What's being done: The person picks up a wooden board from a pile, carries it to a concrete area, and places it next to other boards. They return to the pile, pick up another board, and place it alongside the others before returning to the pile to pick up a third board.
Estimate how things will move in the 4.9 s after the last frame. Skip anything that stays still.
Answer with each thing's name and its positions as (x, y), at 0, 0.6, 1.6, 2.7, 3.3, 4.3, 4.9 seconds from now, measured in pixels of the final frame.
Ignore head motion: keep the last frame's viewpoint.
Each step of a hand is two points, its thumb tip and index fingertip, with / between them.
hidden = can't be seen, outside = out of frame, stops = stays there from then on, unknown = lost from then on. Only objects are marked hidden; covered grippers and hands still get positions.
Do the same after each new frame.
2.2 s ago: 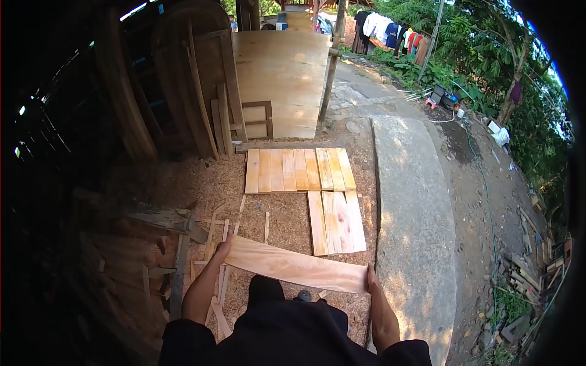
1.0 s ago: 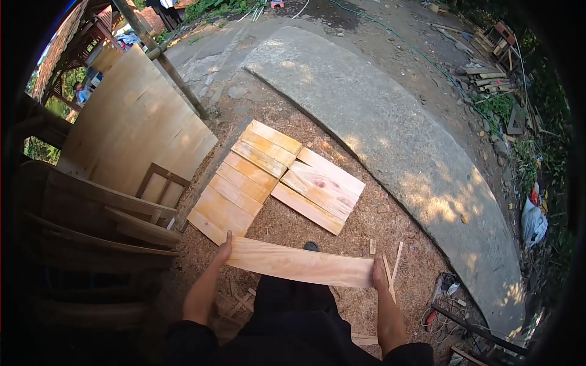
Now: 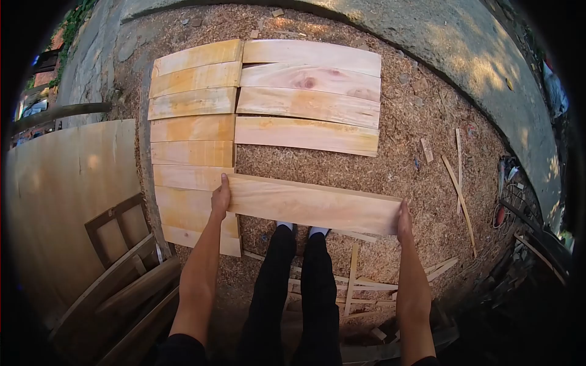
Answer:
pale pinkish wooden board: (313, 205) (312, 176) (305, 165) (310, 167) stops
left hand: (225, 176)/(228, 188) (240, 154)/(239, 165) (247, 154)/(240, 156) (290, 235)/(286, 229) (234, 281)/(231, 276) (483, 331)/(484, 327) (521, 263)/(518, 259)
right hand: (406, 199)/(399, 206) (386, 168)/(384, 180) (370, 168)/(372, 165) (343, 249)/(345, 241) outside outside/(359, 364) (435, 357)/(433, 353)

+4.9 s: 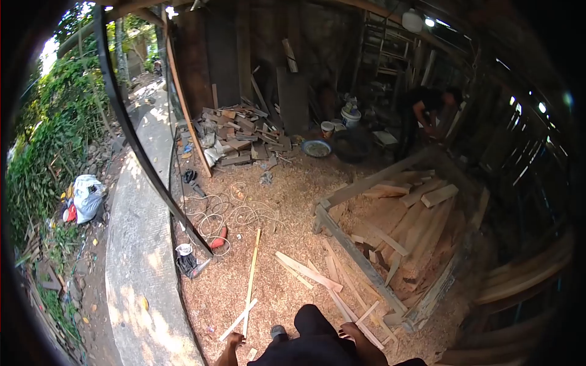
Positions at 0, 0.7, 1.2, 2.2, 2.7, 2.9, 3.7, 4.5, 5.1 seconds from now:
left hand: (244, 336)/(244, 337) (245, 265)/(246, 267) (240, 223)/(240, 226) (303, 163)/(301, 164) (336, 159)/(334, 160) (343, 160)/(341, 161) (346, 142)/(344, 142) (371, 139)/(369, 141) (383, 140)/(382, 141)
right hand: (341, 327)/(340, 329) (322, 260)/(321, 264) (318, 246)/(315, 249) (314, 220)/(312, 222) (314, 218)/(313, 220) (312, 215)/(311, 218) (345, 176)/(343, 179) (385, 167)/(384, 171) (380, 155)/(377, 159)

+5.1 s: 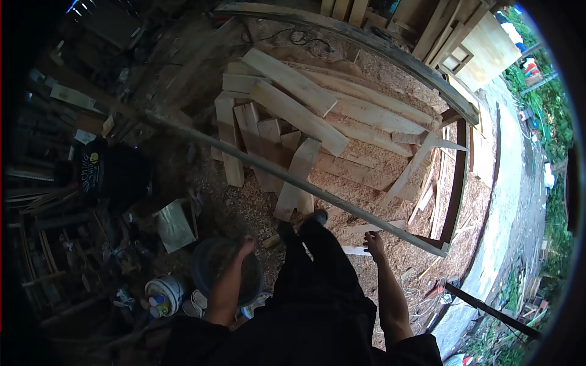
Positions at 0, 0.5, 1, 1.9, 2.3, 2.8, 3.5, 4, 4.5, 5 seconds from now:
thick light wooden board: (298, 178) (298, 178) (298, 178) (300, 167) (307, 137) (311, 86) (308, 91) (321, 97) (295, 35) (250, 96)
left hand: (254, 238)/(255, 240) (279, 170)/(281, 175) (303, 138)/(294, 135) (307, 139)/(297, 134) (314, 97)/(305, 96) (313, 34)/(305, 34) (312, 63)/(308, 37) (338, 73)/(324, 52) outside (159, 22)/(157, 23)
right hand: (367, 233)/(367, 233) (349, 183)/(352, 185) (314, 153)/(323, 154) (304, 151)/(311, 145) (313, 116)/(321, 109) (319, 65)/(334, 47) (315, 72)/(328, 50) (348, 124)/(353, 125) (354, 148)/(338, 155) (353, 147)/(331, 147)

